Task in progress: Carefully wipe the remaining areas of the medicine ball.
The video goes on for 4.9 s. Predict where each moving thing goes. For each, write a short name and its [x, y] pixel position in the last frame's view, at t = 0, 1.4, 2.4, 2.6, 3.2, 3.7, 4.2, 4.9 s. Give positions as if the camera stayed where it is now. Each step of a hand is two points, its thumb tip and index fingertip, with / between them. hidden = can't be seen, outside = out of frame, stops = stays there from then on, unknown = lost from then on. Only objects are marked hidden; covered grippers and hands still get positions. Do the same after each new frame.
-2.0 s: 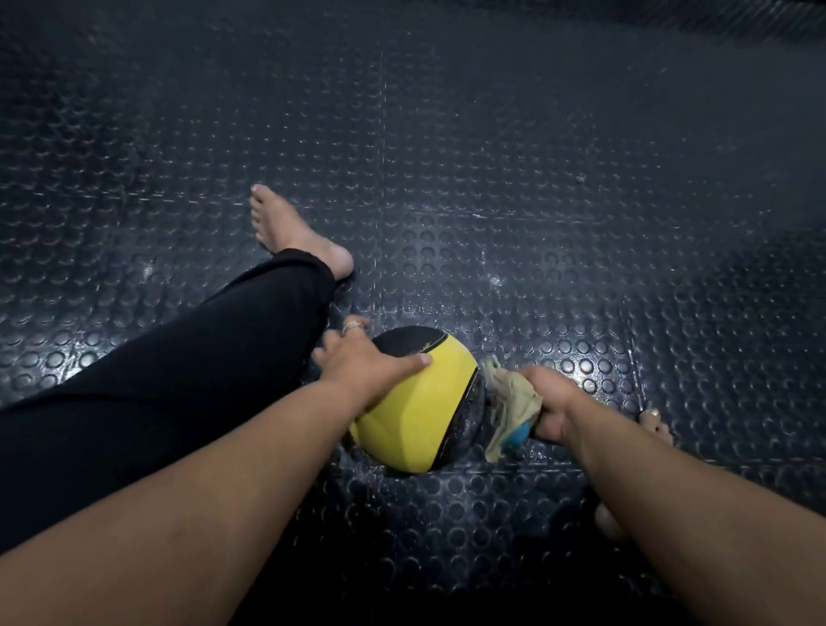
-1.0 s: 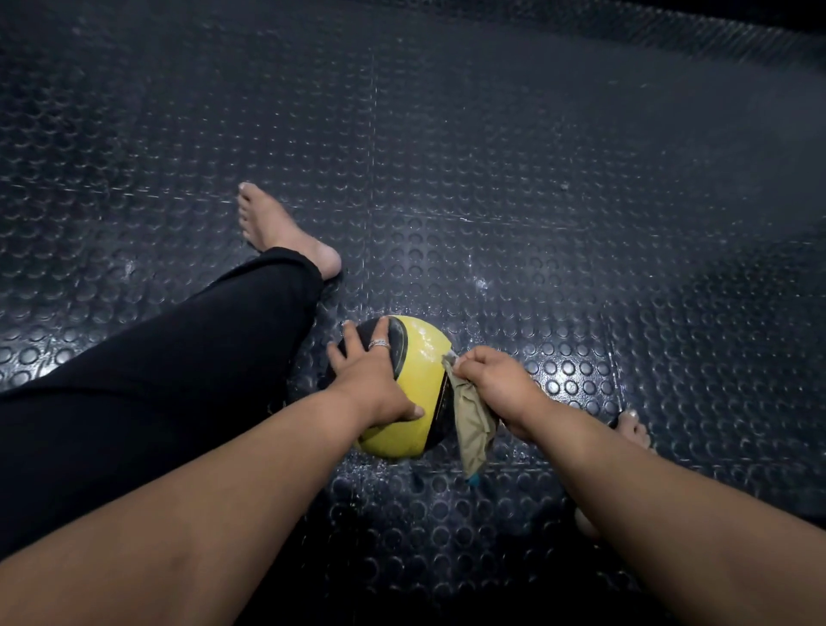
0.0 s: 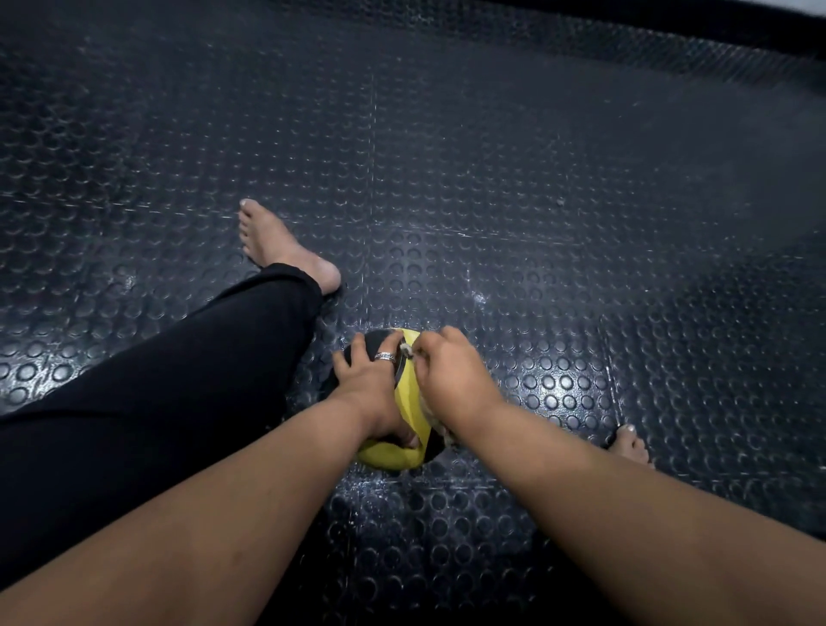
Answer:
yellow and black medicine ball: [388, 399] [393, 400] [401, 400] [405, 400] [416, 396] [411, 384] [398, 382] [398, 401]
beige cleaning cloth: [429, 410] [457, 421] [438, 399] [433, 398] [448, 373] [437, 351] [443, 385] [499, 410]
left hand: [416, 444]/[396, 326] [424, 443]/[404, 326] [430, 438]/[408, 326] [429, 435]/[411, 323] [441, 415]/[414, 322] [421, 395]/[408, 316] [402, 405]/[400, 319] [419, 413]/[400, 345]
right hand: [418, 345]/[417, 347] [445, 355]/[442, 356] [436, 375]/[431, 364] [439, 385]/[425, 372] [458, 372]/[444, 354] [456, 361]/[435, 332] [448, 344]/[436, 335] [502, 367]/[497, 358]

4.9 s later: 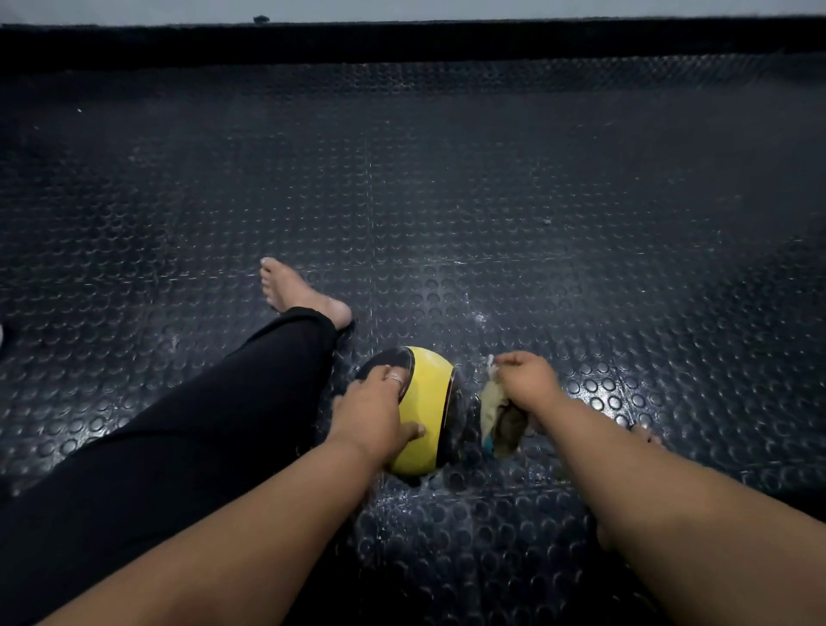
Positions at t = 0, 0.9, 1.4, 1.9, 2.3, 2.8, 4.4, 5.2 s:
yellow and black medicine ball: [404, 412] [401, 435] [389, 434] [388, 429] [388, 429] [394, 426] hidden [383, 430]
beige cleaning cloth: [499, 413] [484, 475] [436, 457] [432, 453] [430, 452] [441, 449] [461, 464] [450, 429]
left hand: [423, 421]/[401, 363] [414, 432]/[378, 359] [413, 448]/[381, 373] [405, 445]/[380, 378] [403, 440]/[379, 373] [409, 425]/[385, 359] unknown
right hand: [496, 373]/[492, 366] [462, 438]/[451, 420] [416, 415]/[407, 402] [416, 406]/[404, 396] [408, 398]/[398, 392] [414, 399]/[402, 392] [432, 406]/[428, 388] [426, 371]/[413, 370]

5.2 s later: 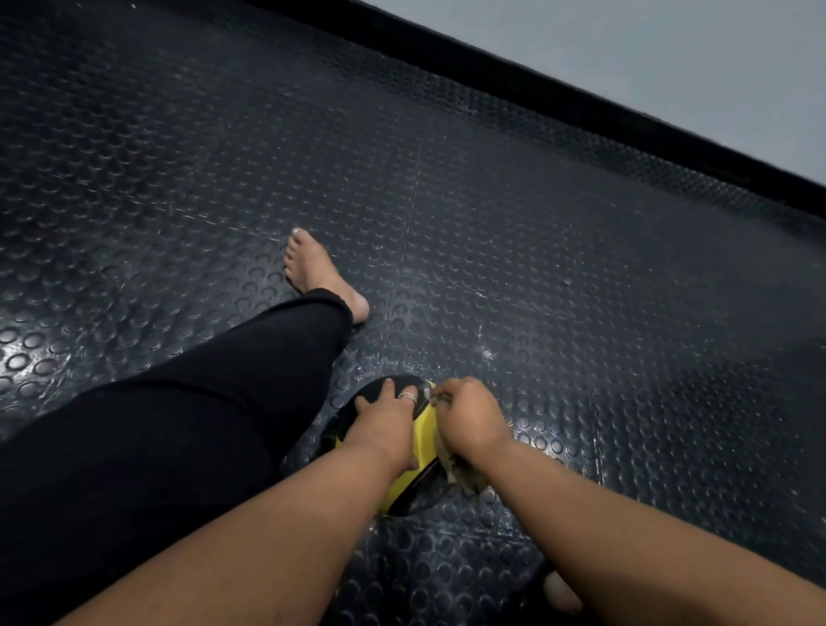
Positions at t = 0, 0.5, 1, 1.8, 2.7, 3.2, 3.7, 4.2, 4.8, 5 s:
beige cleaning cloth: [457, 462] [460, 458] [470, 465] [461, 473] [433, 443] [437, 433] [436, 435] [468, 454] [473, 470] [461, 495]
left hand: [427, 445]/[421, 369] [413, 459]/[412, 386] [414, 464]/[417, 388] [427, 457]/[375, 371] [427, 472]/[394, 385] [431, 468]/[404, 396] [432, 466]/[407, 400] [431, 464]/[407, 389] [431, 462]/[410, 386] [427, 465]/[405, 391]
right hand: [449, 398]/[432, 392] [460, 397]/[459, 402] [470, 405]/[454, 398] [471, 432]/[470, 435] [450, 436]/[438, 426] [457, 432]/[441, 426] [450, 432]/[440, 429] [457, 398]/[459, 390] [462, 404]/[460, 395] [447, 428]/[445, 413]

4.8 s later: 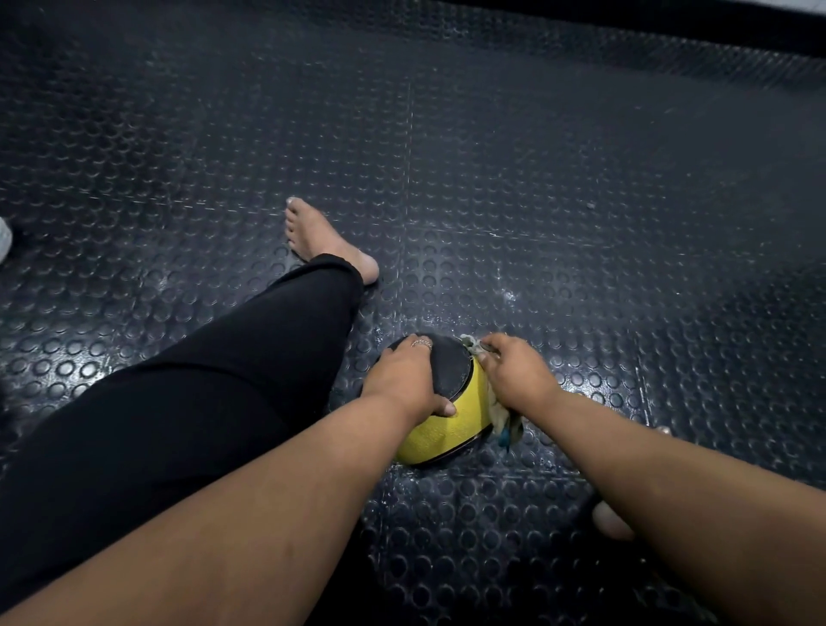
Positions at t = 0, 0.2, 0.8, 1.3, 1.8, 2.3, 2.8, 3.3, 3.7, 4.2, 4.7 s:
yellow and black medicine ball: [427, 400] [423, 402] [425, 403] [425, 402] [429, 403] [430, 402] [420, 395] [417, 392] [416, 390] [414, 376] [408, 375]
beige cleaning cloth: [501, 413] [489, 439] [498, 439] [493, 407] [493, 399] [502, 459] [479, 431] [467, 413] [453, 400] [500, 407] [473, 393]
left hand: [455, 410]/[424, 339] [451, 413]/[421, 345] [452, 415]/[424, 344] [450, 412]/[422, 341] [450, 416]/[424, 338] [453, 410]/[424, 338] [444, 431]/[426, 325] [436, 423]/[420, 323] [438, 418]/[413, 320] [448, 381]/[421, 301] [443, 399]/[406, 314]
right hand: [481, 350]/[480, 341] [466, 375]/[464, 360] [472, 369]/[464, 358] [472, 344]/[466, 344] [476, 337]/[467, 337] [480, 401]/[474, 399] [485, 367]/[483, 357] [464, 350]/[458, 347] [456, 357]/[449, 355] [496, 351]/[492, 353] [467, 325]/[467, 325]

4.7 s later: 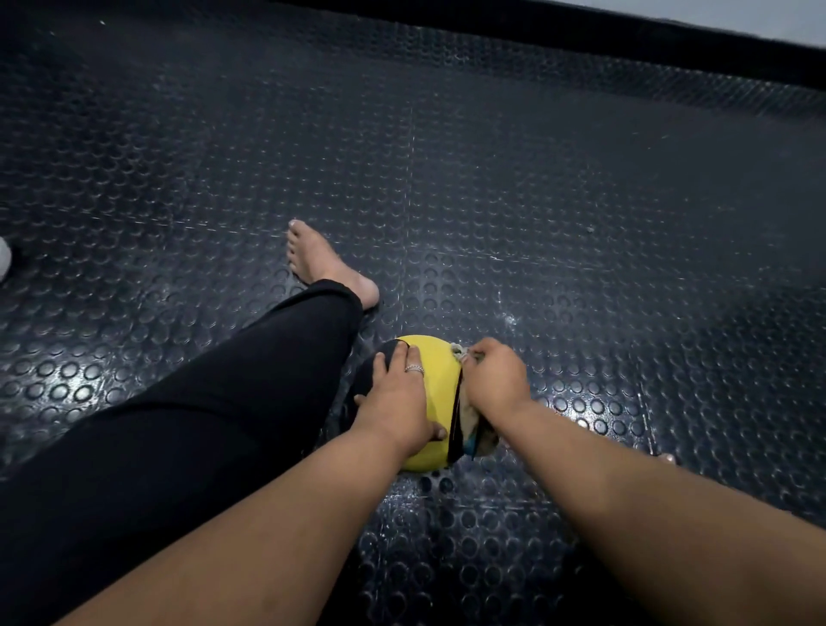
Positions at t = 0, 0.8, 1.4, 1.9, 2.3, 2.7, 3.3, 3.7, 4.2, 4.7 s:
yellow and black medicine ball: [409, 404] [408, 399] [406, 397] [420, 425] [411, 432] [413, 424] stops
beige cleaning cloth: [475, 422] [458, 447] [448, 404] [493, 465] [481, 492] [490, 445] [462, 455] [469, 470] [480, 441] [469, 434]
left hand: [444, 429]/[408, 341] [439, 416]/[401, 333] [440, 408]/[401, 329] [454, 418]/[391, 355] [450, 460]/[394, 355] [450, 455]/[393, 351] [449, 437]/[396, 344] [449, 447]/[397, 350] [457, 447]/[406, 348] [456, 448]/[406, 349]
right hand: [470, 352]/[469, 352] [450, 393]/[448, 391] [448, 410]/[447, 406] [479, 396]/[478, 399] [463, 431]/[461, 431] [477, 380]/[475, 388] [473, 384]/[468, 386] [459, 400]/[452, 404] [468, 377]/[464, 376] [461, 377]/[454, 377]

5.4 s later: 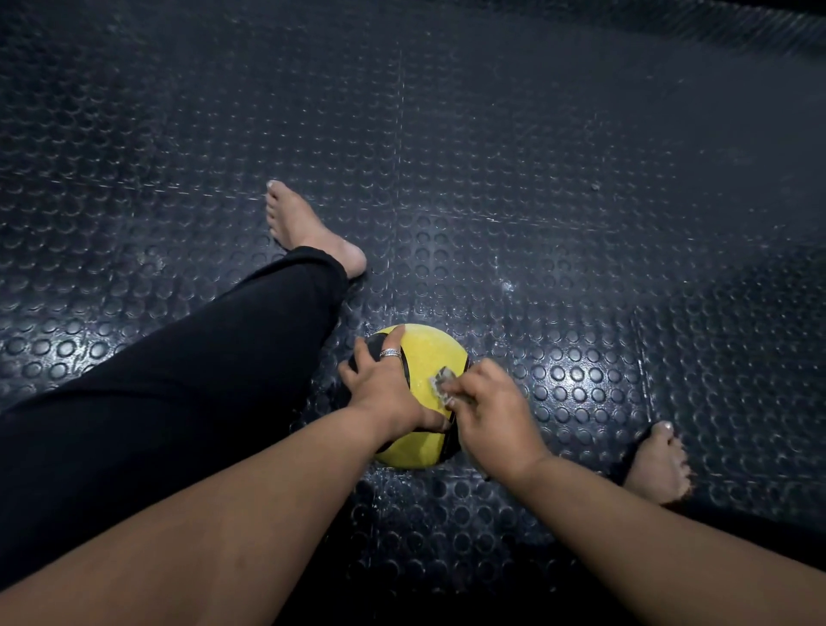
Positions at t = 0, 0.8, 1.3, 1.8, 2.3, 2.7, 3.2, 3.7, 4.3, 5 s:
yellow and black medicine ball: [409, 396] [410, 395] [408, 382] [409, 382] [414, 390] [413, 404] [413, 421] [414, 426] [414, 431] [398, 422]
beige cleaning cloth: [445, 386] [441, 399] [467, 423] [454, 354] [512, 420] [517, 467] [500, 469] [512, 485] [489, 467] [463, 451]
left hand: [450, 420]/[400, 321] [451, 415]/[402, 317] [435, 420]/[410, 308] [435, 417]/[412, 311] [437, 433]/[432, 322] [425, 426]/[443, 342] [429, 419]/[423, 361] [413, 411]/[418, 355] [453, 447]/[427, 355] [439, 423]/[397, 346]
right hand: [452, 393]/[442, 385] [454, 402]/[444, 400] [452, 355]/[448, 355] [466, 355]/[458, 352] [503, 364]/[497, 357] [489, 410]/[493, 394] [478, 429]/[502, 408] [489, 426]/[510, 420] [469, 408]/[478, 403] [453, 394]/[445, 384]

